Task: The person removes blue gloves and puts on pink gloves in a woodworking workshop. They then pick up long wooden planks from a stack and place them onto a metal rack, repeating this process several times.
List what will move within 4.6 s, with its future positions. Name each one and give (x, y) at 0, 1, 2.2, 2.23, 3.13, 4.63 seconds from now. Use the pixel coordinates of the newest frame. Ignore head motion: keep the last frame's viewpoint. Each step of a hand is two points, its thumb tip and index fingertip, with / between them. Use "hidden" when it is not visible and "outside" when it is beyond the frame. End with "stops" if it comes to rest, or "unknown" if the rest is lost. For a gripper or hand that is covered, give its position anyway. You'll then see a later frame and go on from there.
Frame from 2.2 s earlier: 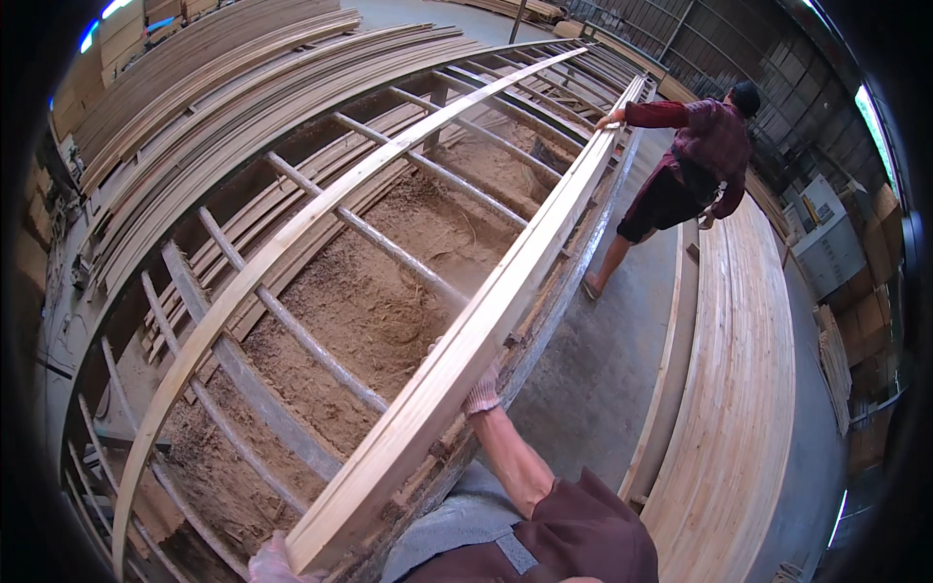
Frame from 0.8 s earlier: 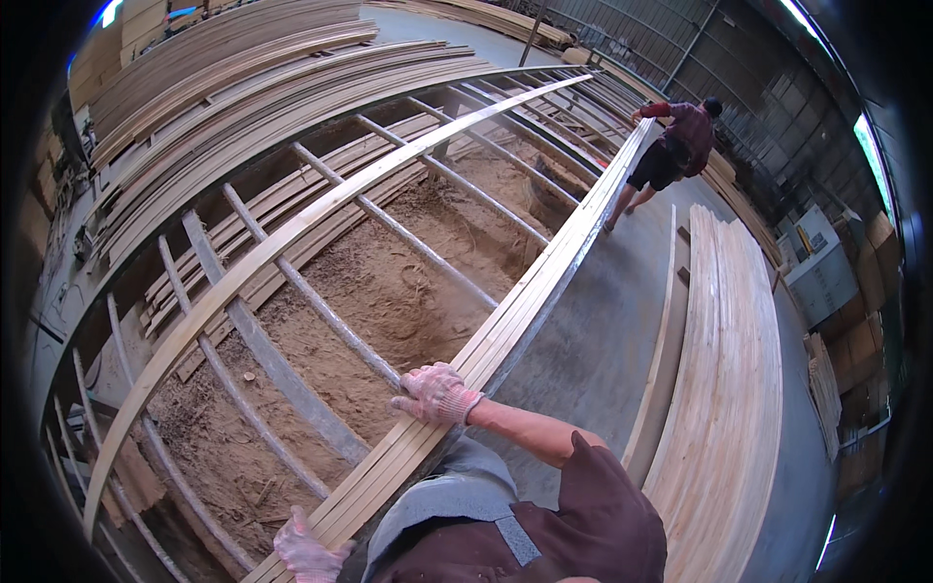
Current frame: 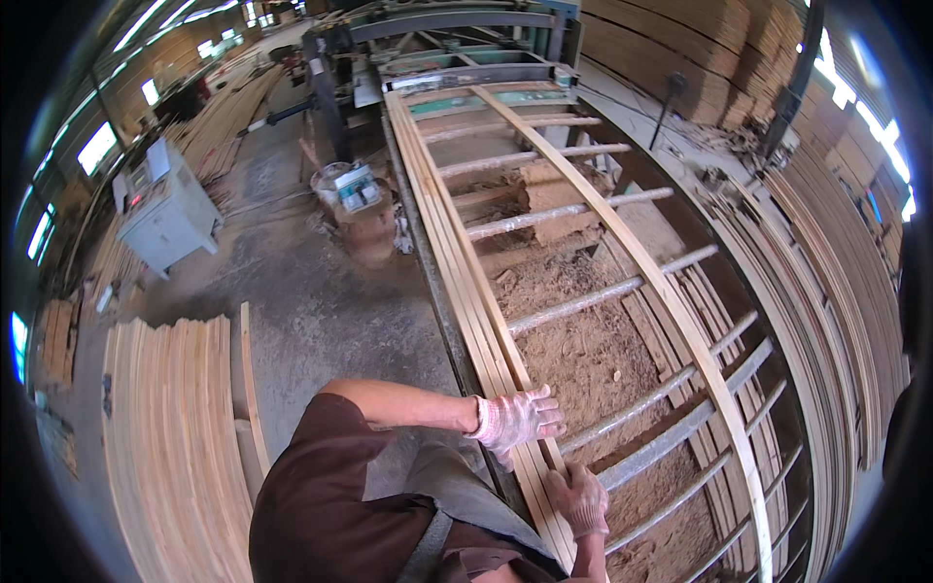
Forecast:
bundle of long pale wooden planks: (503, 394) (582, 545) (504, 369) (500, 357) (454, 231) (451, 196)
left hand: (508, 465)/(565, 424) (509, 470)/(539, 419) (539, 424)/(564, 390) (527, 415)/(548, 382) (360, 273)/(362, 278) (331, 292)/(334, 299)
right hand: (554, 475)/(569, 469) (565, 461)/(579, 457) (544, 403)/(559, 393) (542, 395)/(558, 385) (456, 198)/(462, 211) (453, 200)/(466, 207)

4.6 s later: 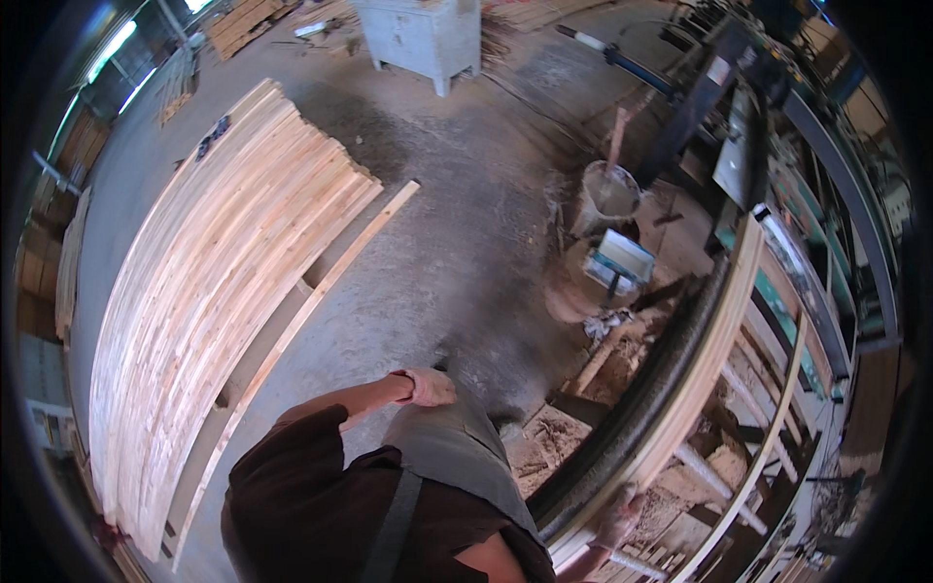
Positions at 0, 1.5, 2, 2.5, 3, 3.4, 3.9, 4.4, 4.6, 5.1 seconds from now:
bundle of long pale wooden planks: (641, 466) hidden hidden hidden hidden hidden hidden outside stops
bundle of long pale wooden planks: hidden (178, 202) (178, 202) (222, 198) (212, 204) (239, 194) (246, 172) (204, 173) (212, 199) (222, 280)
left hand: (450, 401)/(448, 398) (329, 207)/(352, 228) (316, 119)/(325, 125) (317, 88)/(325, 93) (336, 90)/(333, 92) (328, 93)/(321, 99) (336, 69)/(339, 82) (318, 94)/(324, 99) (303, 137)/(318, 146) (331, 219)/(342, 211)
right hand: (631, 487)/(632, 488) (389, 112)/(395, 117) (342, 66)/(348, 68) (339, 130)/(342, 133) (333, 117)/(335, 121) (340, 113)/(342, 117) unknown

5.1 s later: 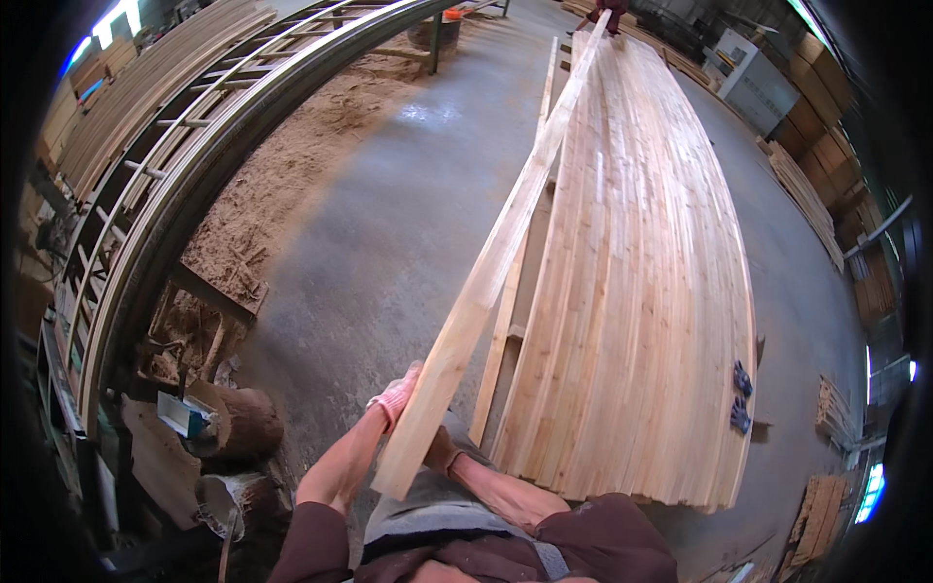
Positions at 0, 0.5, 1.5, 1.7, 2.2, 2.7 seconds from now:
bundle of long pale wooden planks: (513, 226) (445, 133) (321, 127) (321, 103) (279, 95) (239, 117)
left hand: (424, 365)/(433, 390) (347, 300)/(360, 321) (210, 306)/(222, 325) (193, 296)/(202, 314) (130, 238)/(133, 242) (100, 248)/(104, 256)

